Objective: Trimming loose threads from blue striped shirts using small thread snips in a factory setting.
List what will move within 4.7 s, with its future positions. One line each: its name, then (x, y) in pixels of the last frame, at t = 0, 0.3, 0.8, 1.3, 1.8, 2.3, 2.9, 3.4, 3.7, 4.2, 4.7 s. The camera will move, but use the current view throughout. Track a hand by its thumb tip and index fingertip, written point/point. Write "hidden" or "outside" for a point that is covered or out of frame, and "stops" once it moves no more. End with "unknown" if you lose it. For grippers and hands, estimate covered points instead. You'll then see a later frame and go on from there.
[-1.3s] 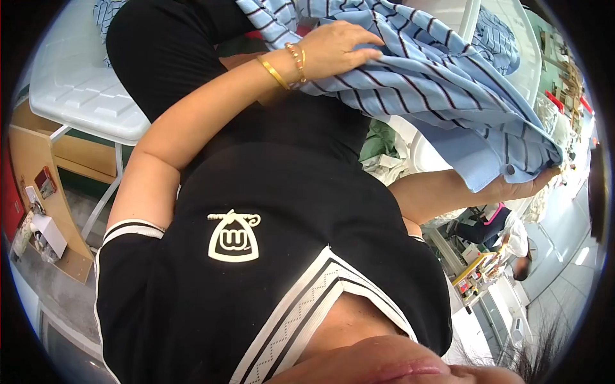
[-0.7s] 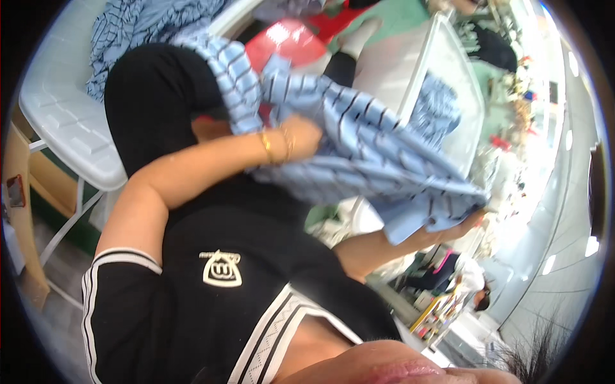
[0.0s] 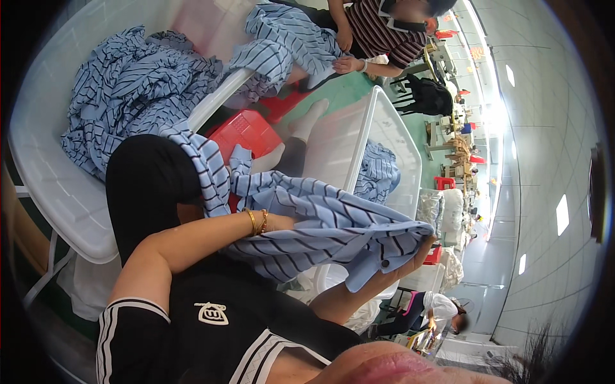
blue striped shirt: (312, 223) (314, 210) (305, 210) (250, 187) (264, 181) (190, 66) (196, 5) hidden hidden hidden hidden
blue striped shirt: hidden hidden hidden hidden hidden (236, 165) (236, 165) (236, 165) (236, 165) (200, 146) (203, 155)
small thread snips: hidden hidden hidden hidden (331, 194) (288, 180) (271, 186) (274, 187) (273, 185) (273, 183) (280, 168)
left hand: (292, 238)/(291, 234) (311, 230)/(314, 226) (318, 233)/(326, 223) (280, 194)/(276, 182) (258, 138)/(264, 135) unknown
right hand: (419, 243)/(425, 232) (428, 214)/(411, 199) (415, 198)/(400, 186) (268, 198)/(275, 181) (320, 184)/(318, 184) (280, 175)/(275, 174) (266, 183)/(256, 186) (266, 183)/(256, 186) (264, 182)/(253, 184) (265, 182)/(255, 184) (287, 166)/(255, 167)

